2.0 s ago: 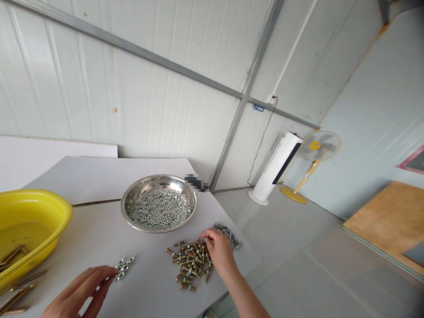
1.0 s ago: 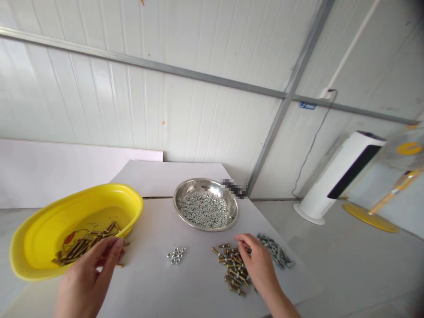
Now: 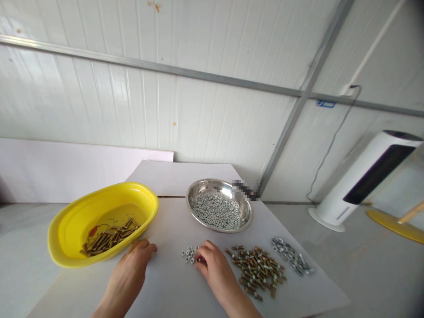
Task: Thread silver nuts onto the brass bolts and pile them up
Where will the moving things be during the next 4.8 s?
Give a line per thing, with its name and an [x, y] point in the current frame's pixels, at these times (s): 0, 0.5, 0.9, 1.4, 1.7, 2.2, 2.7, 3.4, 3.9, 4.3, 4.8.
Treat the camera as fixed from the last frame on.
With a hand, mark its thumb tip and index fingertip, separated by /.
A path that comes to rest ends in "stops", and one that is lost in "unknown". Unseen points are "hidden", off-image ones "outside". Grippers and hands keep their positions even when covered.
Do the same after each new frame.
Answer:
brass bolt: hidden [171, 255] [197, 259] [203, 263] [205, 263] [208, 268] [206, 256] [210, 251] [214, 254] [215, 256] [221, 259]
silver nut: hidden hidden [204, 258] [208, 263] [210, 262] [214, 269] [212, 256] [214, 249] [218, 254] [217, 256] [225, 259]
left hand: [143, 259]/[158, 254] [173, 255]/[176, 244] [192, 259]/[190, 254] [201, 263]/[197, 266] [201, 267]/[206, 268] [205, 269]/[205, 274] [207, 259]/[202, 262] [210, 253]/[206, 259] [215, 252]/[208, 259] [216, 249]/[212, 258] [221, 254]/[216, 258]
right hand: [201, 262]/[195, 262] [201, 263]/[197, 259] [206, 263]/[204, 253] [209, 267]/[208, 262] [211, 261]/[208, 259] [213, 255]/[215, 287] [214, 264]/[212, 250] [221, 250]/[214, 241] [223, 245]/[219, 268] [218, 255]/[214, 256] [229, 247]/[221, 261]

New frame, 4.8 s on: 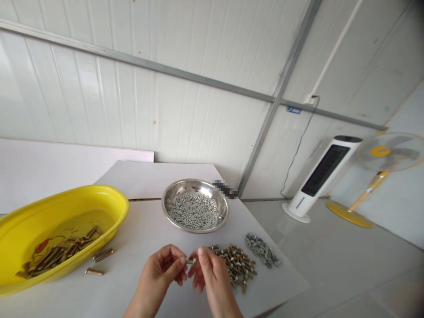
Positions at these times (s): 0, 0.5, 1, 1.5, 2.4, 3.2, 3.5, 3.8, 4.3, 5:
brass bolt: [190, 261] [184, 256] [183, 258] [185, 255] [184, 256] [186, 257] [187, 258] [187, 262] [185, 256] [185, 264]
silver nut: [194, 261] [188, 255] [189, 258] [188, 254] [187, 256] [189, 256] [188, 257] [189, 262] [187, 255] [190, 263]
left hand: [189, 256]/[185, 262] [183, 253]/[180, 259] [186, 261]/[185, 259] [184, 254]/[181, 258] [183, 254]/[181, 259] [185, 257]/[183, 259] [183, 255]/[182, 261] [188, 262]/[186, 261] [182, 253]/[181, 259] [189, 265]/[189, 267]
right hand: [198, 249]/[191, 264] [190, 260]/[187, 253] [192, 251]/[188, 264] [189, 259]/[189, 248] [187, 262]/[188, 249] [198, 252]/[191, 254] [189, 261]/[187, 256] [191, 256]/[190, 272] [190, 262]/[189, 249] [191, 256]/[193, 277]

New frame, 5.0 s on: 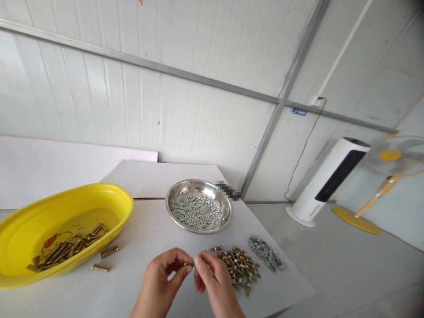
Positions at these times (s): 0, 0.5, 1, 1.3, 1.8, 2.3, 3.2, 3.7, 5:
brass bolt: [189, 263] [190, 257] [190, 261] [194, 266] [192, 259] [193, 261] [195, 270] [194, 260] [191, 260]
left hand: [194, 265]/[193, 266] [188, 255]/[185, 259] [195, 264]/[190, 266] [195, 267]/[190, 267] [190, 260]/[186, 263] [193, 265]/[188, 264] [195, 271]/[192, 269] [189, 260]/[187, 263] [193, 263]/[189, 261]
right hand: [195, 256]/[197, 277] [193, 262]/[192, 252] [194, 257]/[193, 271] [202, 250]/[195, 278] [192, 263]/[192, 258] [206, 249]/[195, 275] [199, 253]/[201, 285] [196, 268]/[190, 258] [193, 265]/[190, 259]

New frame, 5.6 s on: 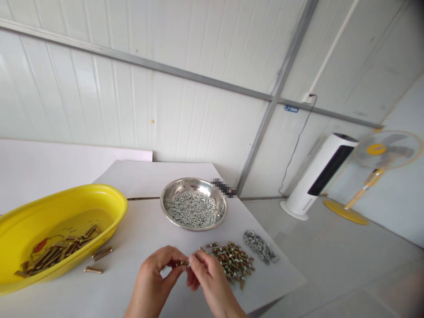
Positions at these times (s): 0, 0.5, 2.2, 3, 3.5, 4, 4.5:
brass bolt: [93, 270] [93, 270] hidden [148, 256] [167, 261] [175, 260] [180, 257]
silver nut: hidden hidden hidden [167, 256] [176, 257] [184, 258] [187, 255]
left hand: [187, 265]/[188, 264] [177, 255]/[178, 256] unknown
right hand: [189, 254]/[188, 274] [222, 241]/[221, 246] [170, 271]/[166, 267] [166, 261]/[168, 253] [176, 262]/[177, 252] [183, 263]/[184, 256] [185, 260]/[187, 252]

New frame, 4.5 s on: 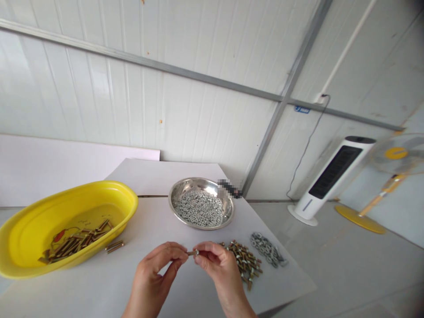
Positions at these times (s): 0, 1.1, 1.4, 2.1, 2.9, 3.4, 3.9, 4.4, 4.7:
brass bolt: [191, 253] [197, 264] [192, 252] [198, 260] [192, 255] [193, 256] [191, 254] [189, 258] [193, 259]
silver nut: [196, 252] [203, 264] [198, 252] [203, 261] [197, 254] [198, 257] [198, 254] [195, 257] [198, 258]
left hand: [183, 256]/[188, 263] [187, 265]/[194, 269] [186, 254]/[186, 254] [190, 263]/[193, 272] [189, 258]/[186, 254] [189, 257]/[187, 254] [189, 257]/[186, 249] [184, 249]/[179, 283] [189, 255]/[186, 277]
right hand: [195, 257]/[196, 249] [202, 245]/[201, 271] [207, 247]/[198, 245] [204, 248]/[203, 276] [198, 254]/[196, 256] [205, 247]/[197, 263] [197, 257]/[196, 250] [194, 261]/[195, 253] [198, 252]/[197, 265]

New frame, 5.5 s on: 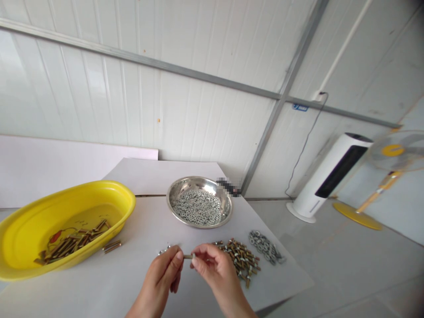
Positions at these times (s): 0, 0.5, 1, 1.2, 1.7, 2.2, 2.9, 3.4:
silver nut: [193, 256] [198, 263] [194, 258] [193, 260] [193, 257] [193, 257] [193, 258] [196, 263]
right hand: [193, 258]/[193, 256] [199, 248]/[205, 286] [189, 262]/[192, 255] [193, 254]/[191, 265] [191, 264]/[194, 249] [193, 259]/[193, 258] [192, 265]/[192, 254] [197, 252]/[195, 280]

